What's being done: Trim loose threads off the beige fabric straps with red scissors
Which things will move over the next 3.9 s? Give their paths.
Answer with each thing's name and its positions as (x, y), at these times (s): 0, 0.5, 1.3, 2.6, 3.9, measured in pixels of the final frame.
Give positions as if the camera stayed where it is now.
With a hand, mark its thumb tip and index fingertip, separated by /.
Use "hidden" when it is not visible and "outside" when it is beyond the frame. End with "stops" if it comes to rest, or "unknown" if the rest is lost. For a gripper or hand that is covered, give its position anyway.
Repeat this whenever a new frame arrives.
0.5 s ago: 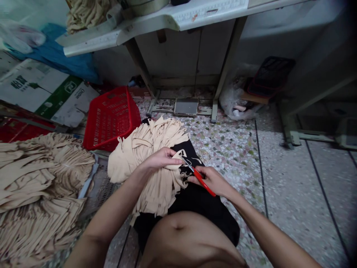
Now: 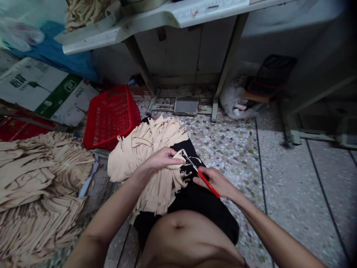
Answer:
red scissors: (202, 176) (199, 176) (196, 179) (193, 142) (199, 164)
beige fabric strap: (178, 156) (181, 161) (178, 168) hidden hidden
left hand: (185, 163)/(184, 165) (188, 167)/(185, 169) (187, 174)/(185, 176) (174, 158)/(175, 158) (181, 148)/(181, 149)
right hand: (192, 179)/(202, 181) (190, 179)/(201, 181) (190, 183)/(202, 183) (181, 145)/(189, 146) (194, 162)/(199, 173)

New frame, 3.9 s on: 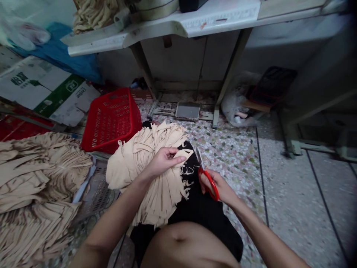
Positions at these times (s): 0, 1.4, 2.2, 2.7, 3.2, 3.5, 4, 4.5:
red scissors: (205, 176) (207, 191) (208, 196) (216, 185) (203, 171) (190, 145) (202, 148) (205, 173)
beige fabric strap: (184, 155) (188, 174) (188, 178) hidden hidden hidden hidden hidden
beige fabric strap: hidden hidden hidden hidden hidden (178, 149) (180, 157) (179, 156)
left hand: (188, 159)/(187, 158) (194, 180)/(191, 182) (195, 185)/(186, 188) (192, 218)/(194, 216) (168, 152)/(169, 151) (176, 162)/(178, 163) (176, 160)/(175, 160) (183, 160)/(180, 160)
right hand: (200, 173)/(204, 184) (197, 193)/(202, 197) (197, 197)/(206, 201) (204, 184)/(214, 197) (191, 170)/(200, 177) (178, 150)/(186, 151) (187, 151)/(195, 152) (195, 171)/(202, 176)

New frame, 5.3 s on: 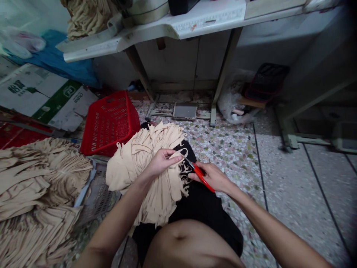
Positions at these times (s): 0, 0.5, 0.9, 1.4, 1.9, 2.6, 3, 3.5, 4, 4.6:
red scissors: (199, 173) (201, 175) (202, 177) (207, 169) (190, 147) (202, 149) (202, 171) (202, 172) (204, 173) (207, 177)
beige fabric strap: (177, 156) (179, 157) (181, 162) hidden hidden hidden hidden hidden hidden hidden
left hand: (183, 158)/(183, 159) (186, 162)/(185, 163) (189, 164)/(186, 168) (172, 164)/(174, 164) (174, 161)/(174, 164) (184, 158)/(182, 157) (182, 151)/(183, 150) (186, 157)/(186, 157) (191, 161)/(191, 163) (190, 161)/(189, 162)
right hand: (189, 175)/(201, 176) (191, 177)/(202, 177) (192, 180)/(206, 181) (195, 172)/(206, 174) (179, 151)/(186, 152) (187, 152)/(196, 153) (194, 172)/(202, 175) (192, 173)/(204, 175) (194, 176)/(203, 177) (197, 178)/(208, 181)

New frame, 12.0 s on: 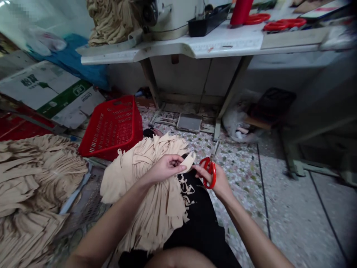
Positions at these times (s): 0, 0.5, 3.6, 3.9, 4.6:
red scissors: (209, 168) (212, 197) hidden (214, 198) (201, 174)
left hand: (189, 169)/(186, 166) (192, 172)/(192, 171) unknown
right hand: (196, 166)/(201, 168) (202, 193)/(205, 201) unknown

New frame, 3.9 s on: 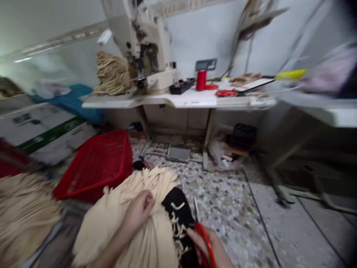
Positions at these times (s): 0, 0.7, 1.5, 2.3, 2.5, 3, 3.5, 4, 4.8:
red scissors: (203, 238) (188, 209) (188, 201) (207, 233) (202, 247) (199, 243) (198, 242) (203, 238) (193, 226)
beige fabric strap: hidden hidden (171, 198) (174, 210) (173, 210) (173, 214) (176, 218) (176, 219) hidden
left hand: (153, 200)/(153, 202) (159, 200)/(157, 197) (172, 210)/(170, 208) (180, 214)/(174, 218) (179, 216)/(177, 218) (179, 221)/(178, 223) (182, 227)/(180, 229) (183, 229)/(181, 231) (149, 197)/(151, 195)
right hand: (187, 230)/(194, 251) (176, 209)/(183, 217) (176, 201)/(182, 208) (195, 230)/(205, 238) (192, 248)/(202, 252) (189, 247)/(203, 249) (188, 248)/(199, 248) (190, 240)/(205, 246) (181, 224)/(192, 234)

